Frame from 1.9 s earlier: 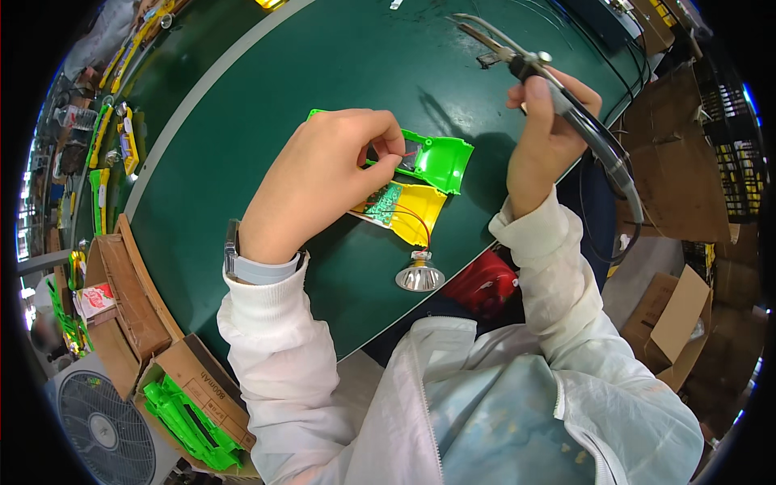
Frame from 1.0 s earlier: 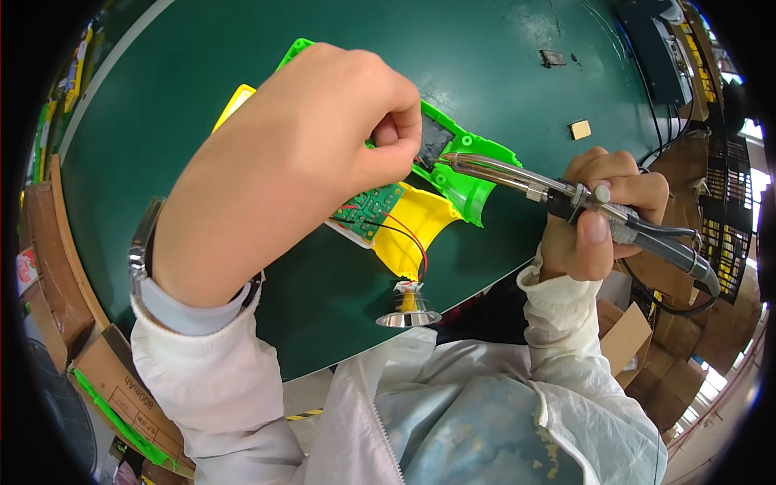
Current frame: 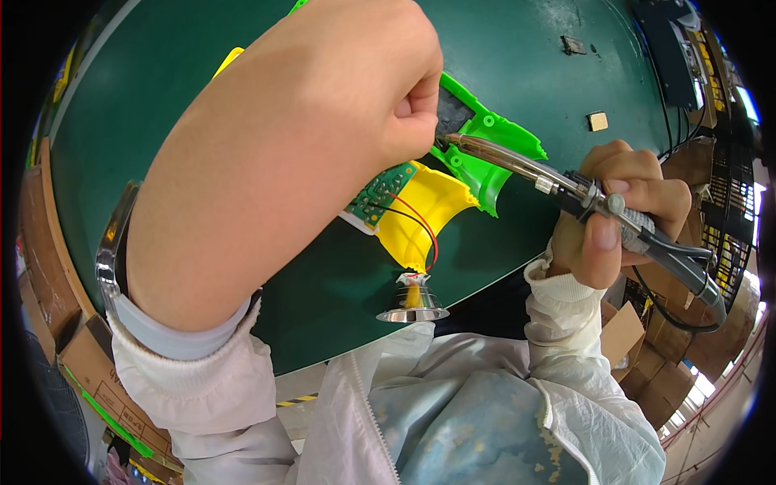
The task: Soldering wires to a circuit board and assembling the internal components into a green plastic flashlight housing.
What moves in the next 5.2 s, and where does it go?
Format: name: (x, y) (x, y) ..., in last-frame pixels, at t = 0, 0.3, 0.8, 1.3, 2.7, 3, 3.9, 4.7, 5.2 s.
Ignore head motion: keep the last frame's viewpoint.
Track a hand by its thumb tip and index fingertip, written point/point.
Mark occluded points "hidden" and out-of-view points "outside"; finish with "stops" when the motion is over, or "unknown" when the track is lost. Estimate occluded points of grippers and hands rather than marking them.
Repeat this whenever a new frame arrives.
soldering iron with solder feeder: (594, 204) (589, 210) (591, 213) hidden (650, 164) (645, 153) (635, 137) (628, 127) (630, 126)
green flashlight housing half: (449, 115) (449, 115) (449, 115) (449, 115) (437, 94) (431, 95) (400, 161) (411, 171) (388, 144)
yellow flashlight half with circuit board, battery and reflector: (380, 193) (380, 193) (380, 193) (380, 193) (380, 193) (380, 193) (380, 193) (400, 196) (382, 183)
left hand: (454, 121)/(439, 108) (455, 125)/(436, 107) (450, 121)/(431, 107) (446, 116)/(427, 103) (372, 36)/(398, 14) (358, 58)/(374, 28) (360, 153)/(355, 102) (325, 177)/(375, 102) (320, 131)/(359, 77)
right hand: (586, 230)/(627, 187) (572, 244)/(626, 196) (579, 244)/(624, 201) unknown

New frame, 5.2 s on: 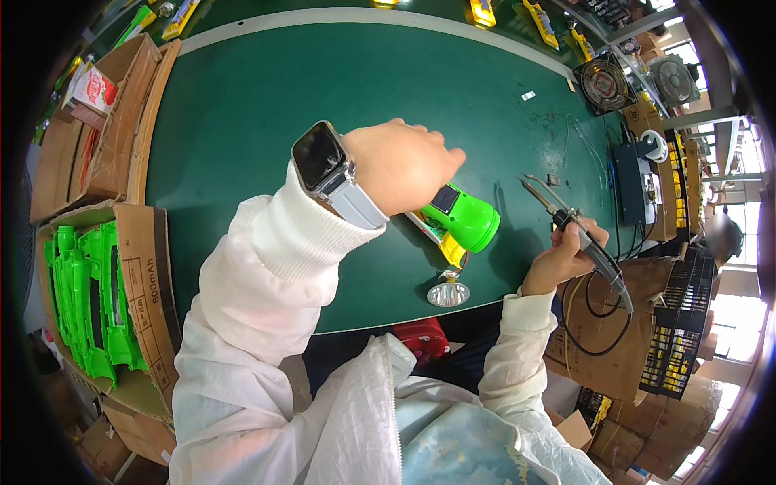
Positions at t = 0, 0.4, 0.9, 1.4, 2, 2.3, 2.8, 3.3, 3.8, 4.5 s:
soldering iron with solder feeder: (575, 227) (573, 228) (589, 163) (553, 111) (549, 106) (546, 105) (546, 105) (544, 102) (545, 102) (549, 98)
green flashlight housing half: (446, 201) (439, 191) (396, 88) (383, 105) (386, 107) (359, 102) outside outside stops
yellow flashlight half with circuit board, battery and reflector: (427, 226) (423, 216) (395, 118) (389, 130) (391, 129) (359, 128) outside outside outside outside
yellow flashlight half with circuit board, battery and reflector: hidden outside outside outside outside outside outside outside outside (354, 203)
left hand: (397, 186)/(432, 166) (383, 174)/(415, 156) (345, 127)/(354, 84) (347, 145)/(361, 98) (365, 142)/(385, 91) (331, 133)/(346, 82) (226, 7)/outside outside (315, 16)/outside (367, 298)/(368, 237)
right hand: (573, 220)/(578, 225) (571, 221)/(577, 226) (585, 158)/(588, 164) (542, 84)/(550, 93) (540, 74)/(547, 86) (538, 72)/(542, 83) stops

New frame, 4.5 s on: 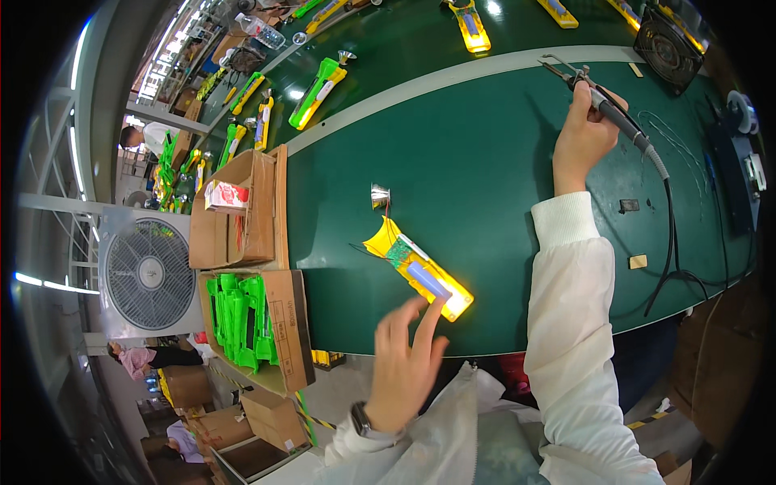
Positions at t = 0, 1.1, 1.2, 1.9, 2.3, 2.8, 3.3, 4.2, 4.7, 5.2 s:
soldering iron with solder feeder: (603, 103) (602, 98) (602, 96) (651, 127) (664, 140) (668, 144) (675, 149) (640, 119) (617, 104) (642, 111)
yellow flashlight half with circuit board, battery and reflector: (415, 267) (456, 194) (456, 194) (456, 194) (456, 194) (463, 187) (465, 199) (478, 189) stops
green flashlight housing half: hidden (248, 314) (243, 313) (492, 255) (503, 229) stops
left hand: (440, 335)/(430, 290) (266, 335)/(256, 340) (260, 336)/(251, 341) (462, 288)/(457, 261) (440, 273)/(422, 246) (422, 229)/(418, 215) (405, 244)/(405, 234) (493, 211)/(493, 206) (498, 227)/(495, 224) (501, 228)/(497, 221)
right hand: (578, 80)/(588, 86) (582, 81)/(591, 86) (582, 81)/(591, 86) (580, 71)/(587, 80) (580, 70)/(586, 80) (581, 70)/(586, 76) (579, 69)/(586, 75) (584, 66)/(589, 74) (589, 76)/(597, 88) (665, 100)/(646, 127)

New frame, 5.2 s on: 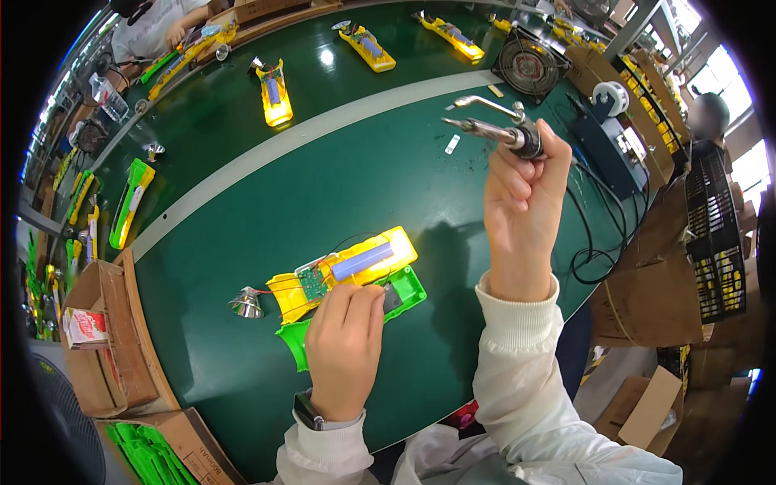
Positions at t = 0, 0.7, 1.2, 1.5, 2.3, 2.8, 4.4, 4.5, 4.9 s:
soldering iron with solder feeder: (524, 138) (537, 127) (533, 278) (510, 290) (483, 299) (489, 303) (500, 302) stops
left hand: (380, 303)/(374, 298) (375, 305)/(370, 305) (378, 308)/(371, 305) (373, 300)/(372, 295) (376, 303)/(378, 296) (383, 302)/(387, 297) (394, 298)/(399, 289) stops
right hand: (549, 120)/(530, 154) (568, 120)/(544, 139) (543, 282)/(553, 266) (520, 297)/(534, 283) (491, 304)/(513, 280) (501, 310)/(521, 282) (510, 312)/(533, 284) (514, 312)/(536, 283) (518, 314)/(538, 286)

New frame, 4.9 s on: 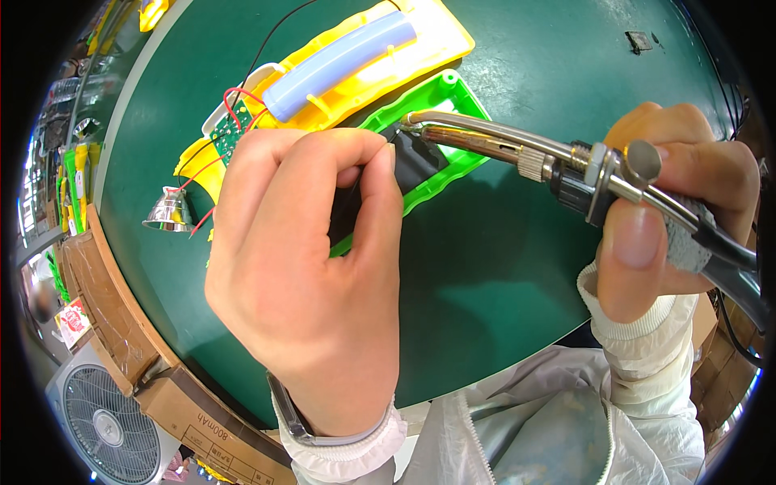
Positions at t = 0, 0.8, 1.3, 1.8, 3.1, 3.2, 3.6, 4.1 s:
soldering iron with solder feeder: (588, 182) (616, 166) (616, 170) (639, 167) hidden hidden (714, 67) hidden
left hand: (358, 168)/(356, 152) (368, 161)/(365, 152) (371, 160)/(369, 150) (364, 149)/(367, 136) (397, 158)/(387, 148) (393, 161)/(383, 156) (394, 163)/(384, 160) (400, 161)/(391, 158)
right hand: (622, 219)/(662, 157) (655, 205)/(680, 129) (654, 206)/(681, 132) (658, 186)/(689, 138) unknown

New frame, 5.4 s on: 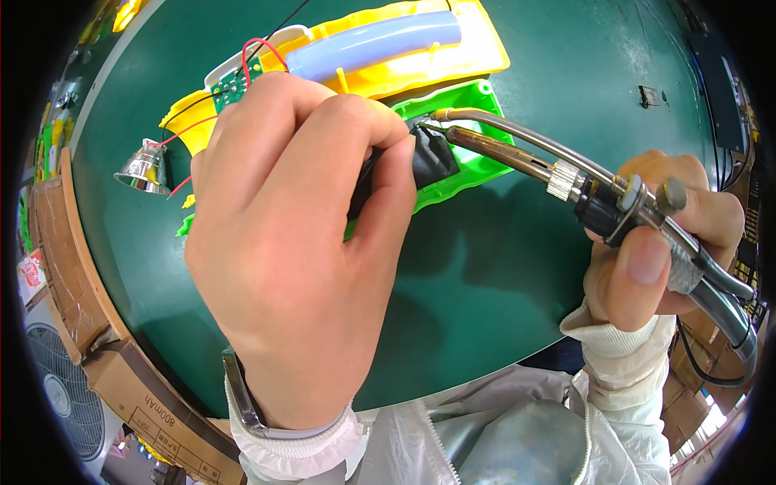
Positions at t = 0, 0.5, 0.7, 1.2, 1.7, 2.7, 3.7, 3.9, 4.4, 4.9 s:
soldering iron with solder feeder: (612, 209) (614, 213) (613, 216) (614, 218) (609, 219) (596, 295) (629, 287) (661, 273) (689, 183) (685, 158)
right hand: (617, 261)/(671, 182) (610, 269)/(660, 189) (603, 277)/(655, 198) (596, 277)/(657, 199) (591, 280)/(659, 206) (570, 341)/(652, 281) (632, 328)/(678, 265) (673, 302)/(696, 263) (685, 181)/(698, 179) (683, 135)/(686, 130)

